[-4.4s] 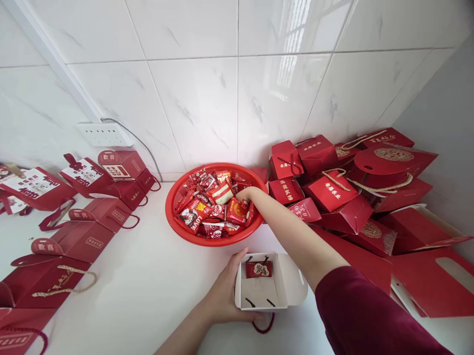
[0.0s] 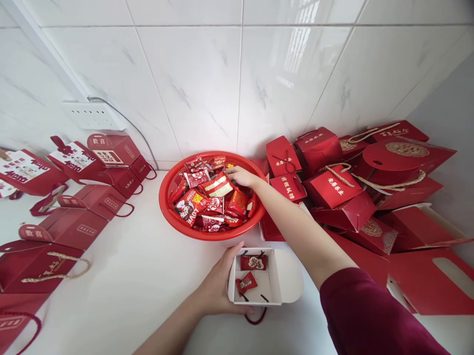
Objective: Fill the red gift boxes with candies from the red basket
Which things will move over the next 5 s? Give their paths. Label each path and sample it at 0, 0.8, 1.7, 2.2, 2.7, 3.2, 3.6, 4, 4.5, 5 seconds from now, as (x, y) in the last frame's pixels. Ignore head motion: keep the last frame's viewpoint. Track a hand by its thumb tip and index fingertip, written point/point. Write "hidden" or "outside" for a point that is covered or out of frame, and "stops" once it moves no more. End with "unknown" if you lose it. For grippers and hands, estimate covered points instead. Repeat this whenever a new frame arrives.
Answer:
red candy packet with white emblem: hidden hidden hidden (221, 175) (258, 287) (258, 287) (258, 288) (254, 247) (225, 206) hidden
left hand: (250, 320)/(241, 243) (251, 319)/(241, 244) (251, 322)/(242, 245) (254, 316)/(244, 242) (259, 314)/(245, 241) (257, 315)/(242, 241) (255, 318)/(242, 243) (253, 319)/(243, 244) (252, 317)/(242, 243) (253, 323)/(242, 243)

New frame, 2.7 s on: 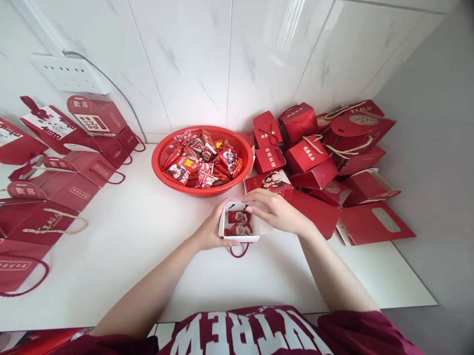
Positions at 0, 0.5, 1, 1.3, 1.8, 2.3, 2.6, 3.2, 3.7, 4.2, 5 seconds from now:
red gift box with white lining and cord handles: (241, 223) (242, 224) (240, 226) (240, 224) (240, 224) (240, 224) (240, 224) (242, 220) (244, 225) (247, 223) (247, 233)
red candy packet with white emblem: (238, 231) (238, 231) (239, 233) (236, 192) (212, 166) hidden hidden hidden hidden hidden hidden
red candy packet with white patterned ends: hidden hidden hidden hidden hidden (188, 160) (191, 159) (247, 181) (246, 222) (246, 222) hidden
left hand: (239, 247)/(230, 198) (237, 247)/(227, 197) (235, 249)/(227, 198) (234, 250)/(227, 200) (234, 249)/(227, 199) (234, 253)/(227, 200) (233, 253)/(226, 200) (237, 246)/(229, 195) (225, 237)/(209, 201) (222, 237)/(223, 208) (218, 237)/(242, 223)
right hand: (251, 209)/(242, 206) (254, 210)/(248, 213) (241, 222)/(242, 229) (240, 194)/(239, 195) (212, 160)/(207, 166) (185, 164)/(184, 157) (187, 163)/(189, 160) (250, 177)/(240, 175) (260, 208)/(254, 191) (269, 238)/(274, 208) (257, 226)/(262, 204)

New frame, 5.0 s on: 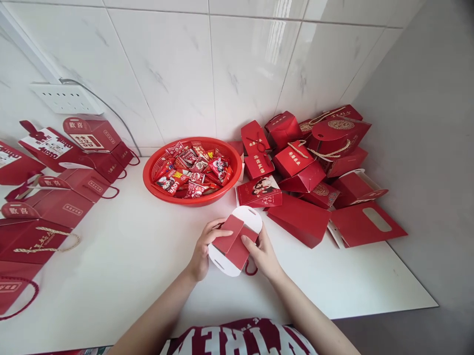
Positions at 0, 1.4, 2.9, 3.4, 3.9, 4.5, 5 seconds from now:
red gift box with white lining and cord handles: (235, 242) (201, 250) hidden (89, 161) (87, 157) (93, 152) (93, 152)
left hand: (204, 247)/(230, 232) (211, 250)/(215, 220) unknown
right hand: (245, 234)/(251, 211) (220, 282)/(209, 259) (228, 252)/(220, 255) unknown

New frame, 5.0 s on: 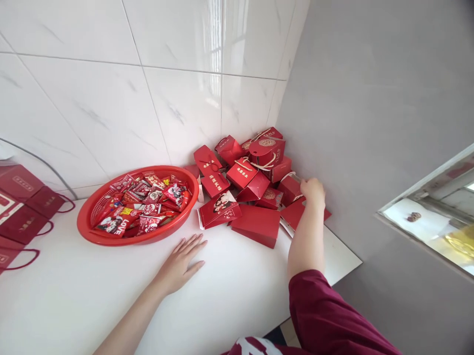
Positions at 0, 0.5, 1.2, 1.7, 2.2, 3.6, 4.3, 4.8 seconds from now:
red gift box with white flaps and cord handles: (292, 187) (294, 184) (187, 268) (186, 262) (194, 263) (190, 277) (193, 275) (189, 278)
left hand: (202, 262)/(208, 241) (201, 259)/(208, 240) (165, 277)/(180, 259) (158, 266)/(158, 264) (175, 268)/(177, 243) (166, 257)/(176, 247) (175, 267)/(181, 248) (173, 258)/(182, 256)
right hand: (299, 180)/(303, 179) (305, 174)/(304, 175) (200, 241)/(189, 253) (211, 244)/(218, 247) (202, 251)/(215, 267) (203, 262)/(219, 269) (205, 260)/(221, 267) (196, 280)/(198, 279)

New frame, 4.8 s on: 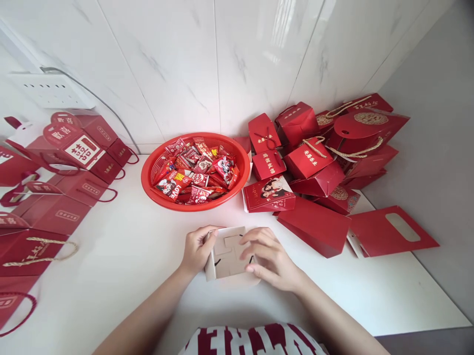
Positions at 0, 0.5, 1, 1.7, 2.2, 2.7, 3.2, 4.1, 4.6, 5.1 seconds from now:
red gift box with white flaps and cord handles: (232, 255) (230, 253) (237, 256) (233, 251) (231, 248) stops
red and yellow candy packet: hidden hidden hidden hidden hidden (161, 175) (161, 155) hidden hidden hidden
red, white and orange candy packet: hidden hidden hidden hidden hidden hidden hidden (180, 172) (173, 156) hidden
left hand: (218, 231)/(225, 230) (219, 231)/(227, 231) (208, 235)/(212, 220) (235, 276)/(229, 222) (229, 269)/(227, 226) (173, 181)/(159, 167) (176, 165)/(161, 150) (184, 181)/(180, 180) (169, 159)/(168, 159) (174, 172)/(175, 171)
right hand: (247, 269)/(245, 264) (235, 276)/(233, 277) (259, 277)/(246, 244) (236, 282)/(228, 223) (231, 262)/(227, 218) (242, 210)/(232, 190) (259, 191)/(249, 187) (263, 195)/(254, 195) stops

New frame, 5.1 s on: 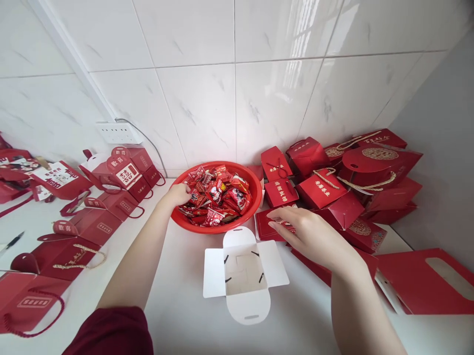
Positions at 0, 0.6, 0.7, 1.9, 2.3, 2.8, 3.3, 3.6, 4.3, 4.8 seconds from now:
left hand: (196, 194)/(197, 192) (201, 201)/(199, 200) (202, 202)/(201, 199) (198, 178)/(202, 183) (198, 180)/(198, 182) unknown

